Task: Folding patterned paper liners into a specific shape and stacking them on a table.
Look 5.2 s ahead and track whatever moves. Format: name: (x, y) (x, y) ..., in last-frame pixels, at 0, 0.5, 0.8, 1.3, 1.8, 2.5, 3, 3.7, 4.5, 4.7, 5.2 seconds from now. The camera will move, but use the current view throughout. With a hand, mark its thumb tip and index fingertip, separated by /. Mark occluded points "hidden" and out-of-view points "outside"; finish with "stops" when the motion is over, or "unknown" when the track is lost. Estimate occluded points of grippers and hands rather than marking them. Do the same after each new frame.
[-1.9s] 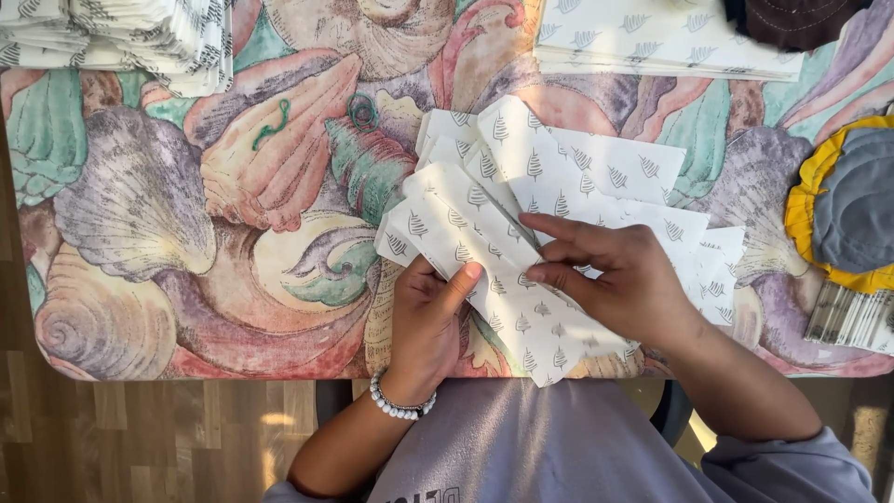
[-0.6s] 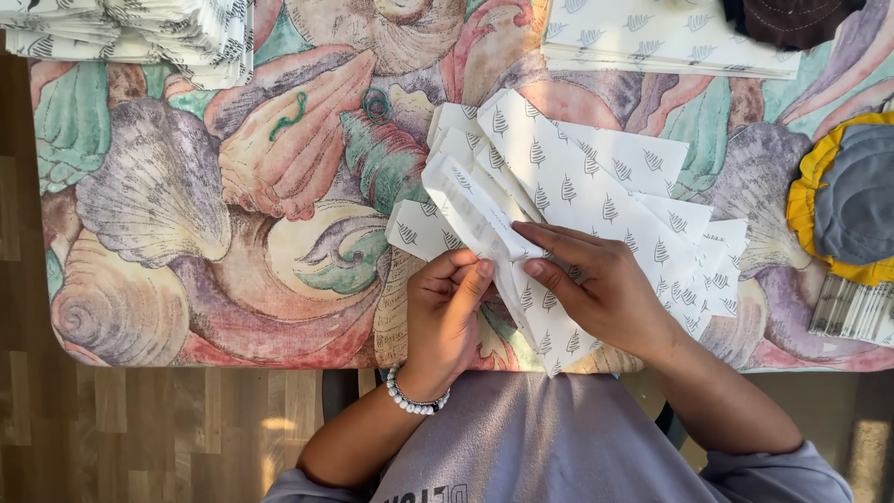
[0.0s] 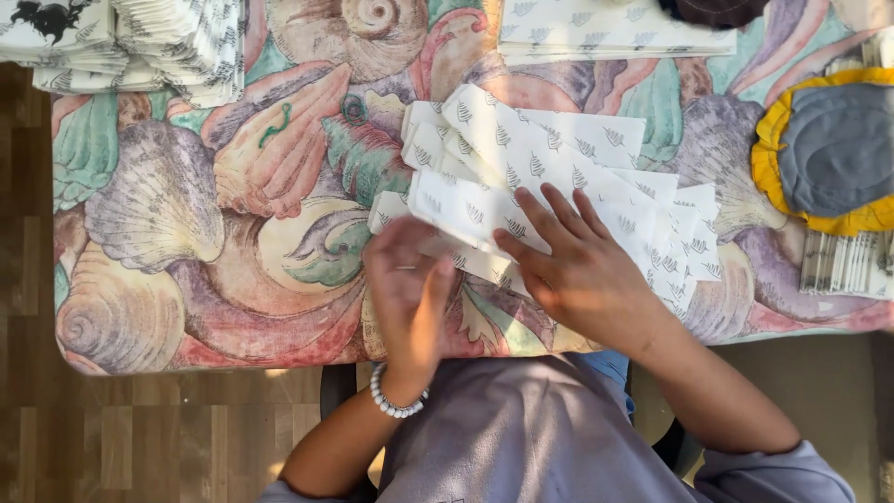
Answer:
grey fabric pad with yellow frill: (835, 151) (835, 151) (835, 151) (835, 151) (835, 151) (843, 144) (843, 120) (563, 155) stops
fanned pile of leaf-print paper liners: (566, 182) (555, 200) (558, 212) (567, 204) (539, 206) (540, 197) stops
leaf-print paper liner: hidden hidden hidden hidden hidden hidden hidden outside (570, 294) (559, 307) (573, 320)
left hand: (452, 267)/(406, 235) (490, 308)/(527, 195) (489, 309)/(528, 203) (478, 272)/(526, 136) (485, 257)/(533, 126) (508, 238)/(557, 127) (514, 228)/(558, 104) (524, 229)/(536, 81) (513, 352)/(542, 268) (518, 365)/(544, 298) (507, 310)/(516, 298)
right hand: (514, 281)/(499, 244) (555, 313)/(548, 219) (542, 343)/(543, 262) (616, 285)/(730, 209) (557, 304)/(636, 193) (828, 154)/(839, 153) (881, 139)/(876, 139) (892, 167)/outside (597, 320)/(594, 314) (591, 331)/(592, 321) (616, 290)/(611, 290)

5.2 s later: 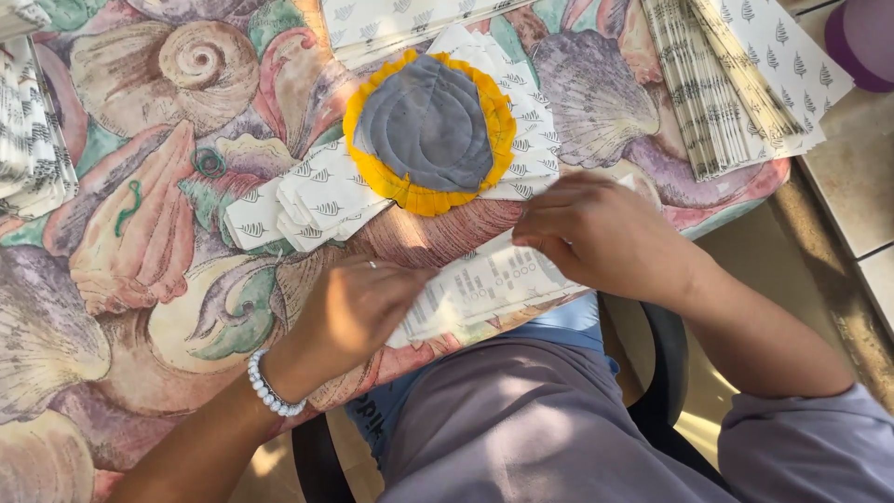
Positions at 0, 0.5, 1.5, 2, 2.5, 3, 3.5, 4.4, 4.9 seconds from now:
leaf-print paper liner: (496, 284) (492, 259) (486, 210) stops
leaf-print paper liner: (503, 277) (504, 236) (568, 206) (518, 242) (556, 243) (513, 263) (493, 250) stops
leaf-print paper liner: hidden hidden hidden hidden hidden hidden hidden (760, 41) (609, 130)
left hand: (424, 299)/(432, 284) (391, 263)/(396, 228) (425, 307)/(377, 207) (375, 242)/(391, 239) (414, 317)/(389, 274) (444, 335)/(442, 242) (426, 309)/(423, 277) (443, 308)/(444, 248) (416, 279)/(364, 193)
right hand: (521, 237)/(519, 240) (569, 192)/(581, 141) (636, 177)/(652, 154) (637, 194)/(632, 176) (738, 179)/(701, 163) (588, 225)/(565, 226) unknown

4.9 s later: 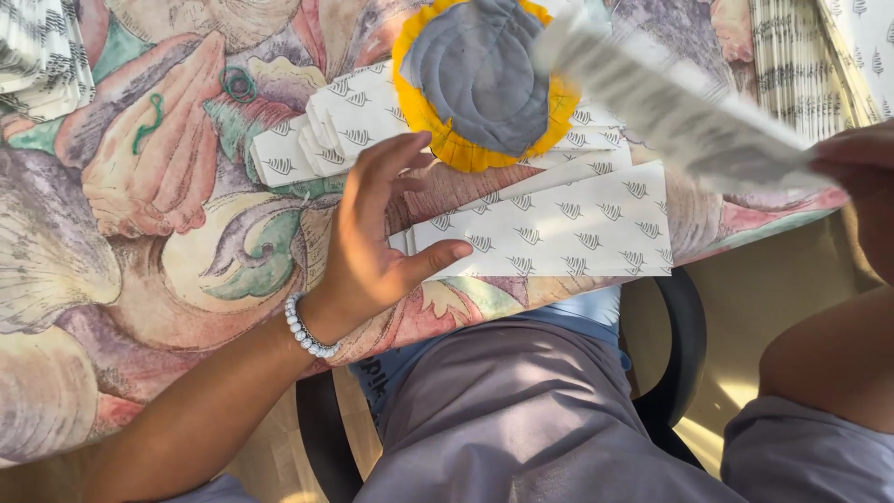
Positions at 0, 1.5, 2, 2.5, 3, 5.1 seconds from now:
leaf-print paper liner: (684, 112) hidden (634, 204) (586, 215) (538, 216) (538, 216)
leaf-print paper liner: hidden hidden hidden hidden (878, 43) (660, 156)
left hand: (467, 248)/(425, 143) (469, 304)/(459, 220) (433, 221)/(451, 218) (443, 271)/(443, 221) (475, 269)/(509, 249) (469, 285)/(457, 193)

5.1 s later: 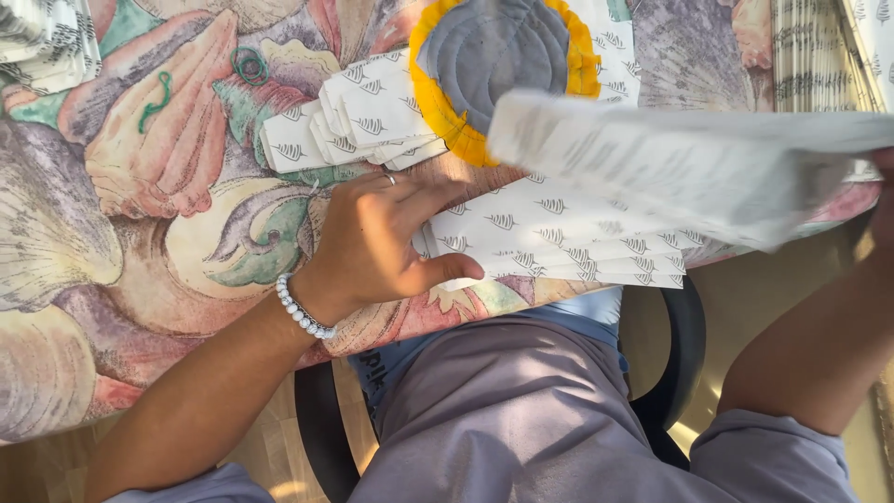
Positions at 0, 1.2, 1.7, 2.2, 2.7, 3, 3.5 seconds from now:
leaf-print paper liner: (670, 161) (675, 156) (668, 167) (575, 180) (561, 193) stops
leaf-print paper liner: hidden hidden hidden hidden outside outside (877, 18)
left hand: (483, 280)/(474, 187) (490, 273)/(495, 227) (509, 328)/(483, 164) (427, 189)/(468, 176) (459, 238)/(463, 213) (466, 219)/(466, 206) (457, 212)/(455, 152)
right hand: (860, 164)/(842, 153) (742, 78)/(768, 95) (713, 47)/(726, 43) (693, 117)/(677, 103) (867, 67)/outside (875, 80)/(886, 112) (863, 64)/(865, 60)

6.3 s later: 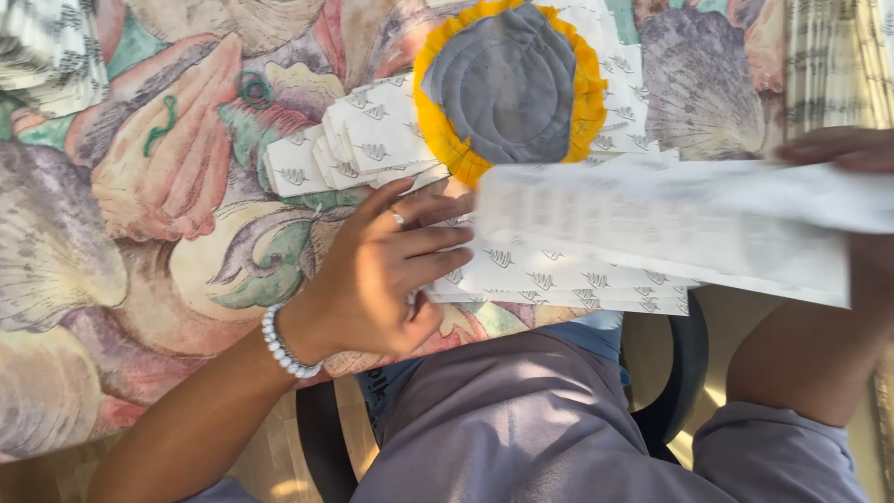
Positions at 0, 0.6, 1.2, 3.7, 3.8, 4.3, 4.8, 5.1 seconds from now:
leaf-print paper liner: (670, 224) (569, 229) (569, 229) hidden hidden hidden hidden hidden
leaf-print paper liner: hidden outside (651, 152) (705, 198) (636, 210) (567, 214) hidden hidden
small bunch of folded leaf-print liners: (552, 265) (552, 265) (552, 265) (552, 265) (552, 265) (552, 265) (575, 270) (497, 244)
left hand: (432, 288)/(459, 264) (472, 291)/(521, 275) (506, 294)/(492, 197) (483, 329)/(447, 264) (466, 308)/(427, 246) (516, 273)/(511, 187) (509, 286)/(498, 266) (374, 268)/(380, 258)
right hand: (833, 203)/(797, 175) (878, 126)/(891, 117) (746, 235)/(741, 225) outside/(891, 140) (834, 219)/(791, 181) (570, 257)/(540, 175) (548, 271)/(558, 245) (522, 141)/(524, 100)

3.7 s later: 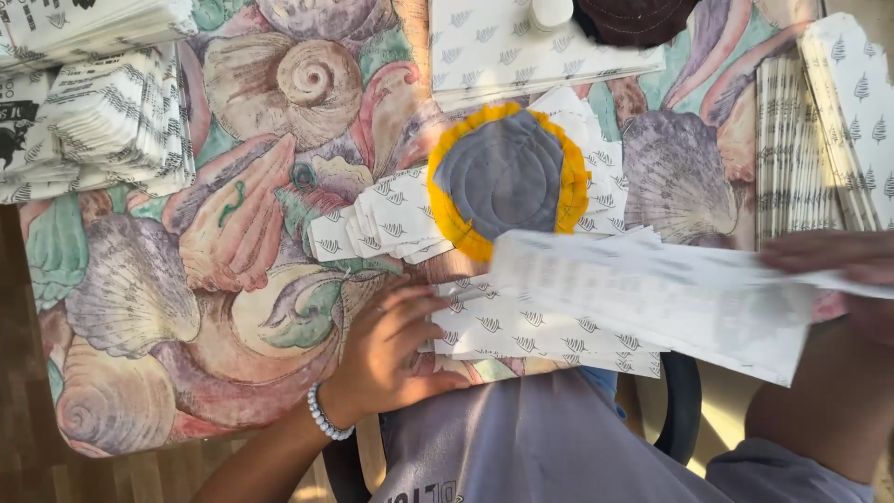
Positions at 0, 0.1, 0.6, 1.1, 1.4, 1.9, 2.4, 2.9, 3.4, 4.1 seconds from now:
grey fabric pad with yellow frill: (507, 182) (507, 182) (507, 182) (507, 182) (504, 180) (500, 166) (588, 179) (689, 193) stops
fanned pile of leaf-print paper liners: (472, 207) (472, 207) (472, 207) (472, 207) (472, 207) (472, 207) (472, 207) (472, 207) (489, 249) (475, 249)
leaf-print paper liner: (657, 293) (600, 298) (547, 293) hidden hidden hidden hidden hidden hidden hidden
small bunch of folded leaf-print liners: (545, 321) (545, 321) (545, 321) (556, 336) (488, 313) (408, 262) (502, 144) (497, 214) (488, 260) (479, 259)
left hand: (468, 388)/(443, 334) (449, 380)/(426, 325) (504, 337)/(501, 269) (501, 344)/(491, 329) (388, 327)/(394, 319) (279, 258)/(300, 247) (340, 194)/(371, 160) (423, 220)/(417, 146) (436, 258)/(421, 200) (421, 324)/(408, 312)
right hand: (841, 323)/(792, 272) (756, 324)/(716, 294) (547, 329)/(525, 261) (534, 334)/(544, 312) (515, 227)/(519, 193) (529, 208)/(520, 197) (664, 204)/(662, 194) (481, 211)/(482, 127) (469, 247)/(460, 191) (471, 240)/(464, 204)

